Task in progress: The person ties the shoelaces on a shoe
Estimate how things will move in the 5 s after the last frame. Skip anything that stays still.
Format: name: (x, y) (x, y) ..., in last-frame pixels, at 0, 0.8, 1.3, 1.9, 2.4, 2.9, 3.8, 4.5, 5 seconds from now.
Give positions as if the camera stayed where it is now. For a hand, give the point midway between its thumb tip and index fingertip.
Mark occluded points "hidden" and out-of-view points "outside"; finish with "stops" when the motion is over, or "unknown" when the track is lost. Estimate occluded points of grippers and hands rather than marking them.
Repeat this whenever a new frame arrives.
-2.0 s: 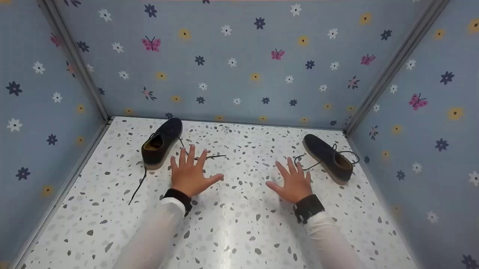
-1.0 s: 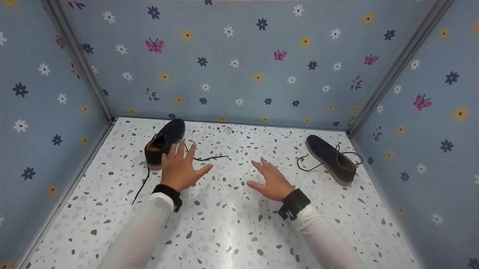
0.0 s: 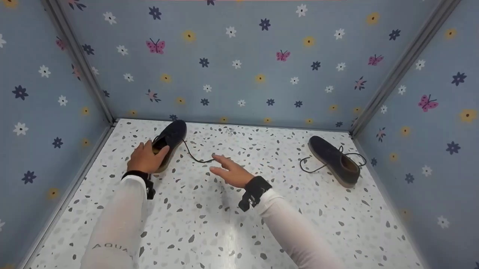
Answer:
dark navy suede shoe: (168, 143) (167, 144) (174, 146) (206, 149) (214, 151) (221, 152) (236, 159) (238, 163) (238, 174)
black shoelace: (186, 147) (187, 145) (190, 148) (197, 144) (207, 147) (222, 146) (239, 152) (250, 158) (259, 166)
left hand: (154, 139) (144, 147) (152, 147) (181, 152) (189, 157) (197, 158) (220, 164) (222, 174) (226, 183)
right hand: (207, 158) (199, 156) (199, 155) (210, 144) (215, 146) (216, 149) (236, 155) (250, 166) (284, 167)

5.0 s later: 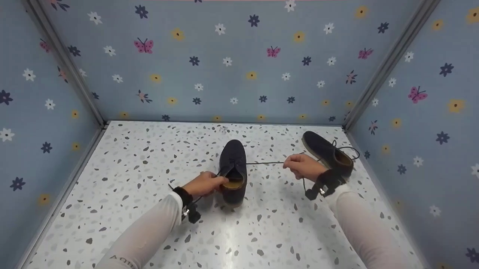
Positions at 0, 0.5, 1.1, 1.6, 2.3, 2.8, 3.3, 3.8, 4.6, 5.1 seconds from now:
dark navy suede shoe: (233, 172) (245, 186) stops
black shoelace: (253, 163) (263, 169) (263, 173) (259, 175) (258, 175) (259, 173) (258, 177) (258, 178) (259, 172) (264, 162)
left hand: (220, 181) (233, 192) (233, 195) (215, 186) (202, 177) (205, 163) (206, 160) (211, 158) (226, 143) (248, 144)
right hand: (278, 164) (284, 163) (285, 169) (283, 173) (284, 171) (282, 163) (281, 155) (278, 160) (280, 145) (274, 137)

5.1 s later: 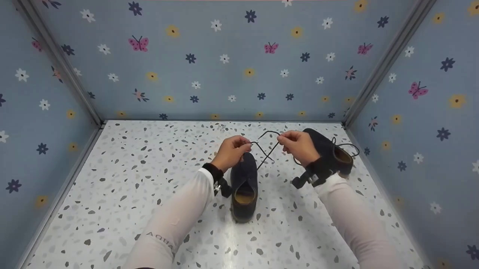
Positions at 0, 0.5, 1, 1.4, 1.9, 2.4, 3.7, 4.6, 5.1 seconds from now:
left hand: (246, 142) (252, 155) (244, 158) (247, 155) (252, 161) (250, 161) (248, 161) (245, 160) (243, 157)
right hand: (273, 135) (263, 130) (256, 128) (253, 127) (251, 126) (255, 127) (264, 166) (259, 167) (267, 163)

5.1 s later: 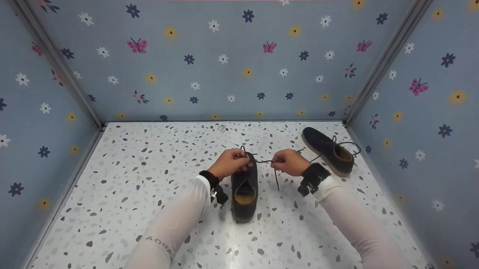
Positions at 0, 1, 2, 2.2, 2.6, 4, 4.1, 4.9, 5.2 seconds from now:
black shoelace: (259, 161) (260, 160) (248, 171) (248, 170) (246, 173) (243, 169) (243, 169) (247, 166) (252, 161)
left hand: (243, 157) (240, 158) (239, 160) (237, 161) (234, 164) (232, 170) stops
right hand: (268, 163) (272, 160) (248, 181) (246, 180) (246, 180) (245, 161) (244, 161) (248, 151) (256, 139)

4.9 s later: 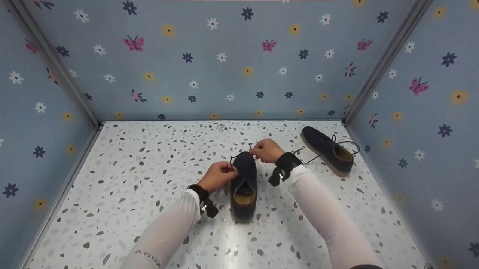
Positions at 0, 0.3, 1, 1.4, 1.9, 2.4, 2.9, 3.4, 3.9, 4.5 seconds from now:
black shoelace: (246, 166) (251, 161) (256, 162) (256, 164) (257, 167) (257, 173) (257, 177) stops
left hand: (231, 171) (232, 170) (232, 160) (231, 150) (229, 145) (228, 149) (225, 158) (224, 162) stops
right hand: (247, 151) (255, 138) (275, 129) (275, 132) (274, 133) (283, 139) (287, 150) (285, 157) (285, 159) (283, 160)

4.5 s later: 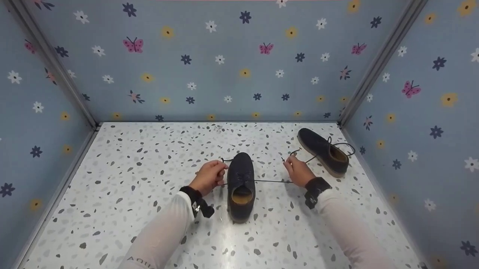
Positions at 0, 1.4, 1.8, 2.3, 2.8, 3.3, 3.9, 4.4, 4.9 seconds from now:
black shoelace: (254, 180) (254, 178) (253, 178) (254, 178) (254, 176) (255, 176) (255, 175) (255, 173) (254, 170)
left hand: (222, 163) (219, 161) (219, 162) (218, 160) (221, 171) (224, 181) (226, 171) stops
right hand: (280, 161) (278, 170) (272, 180) (275, 181) (277, 171) (278, 171) (279, 165) (278, 158) (270, 149)

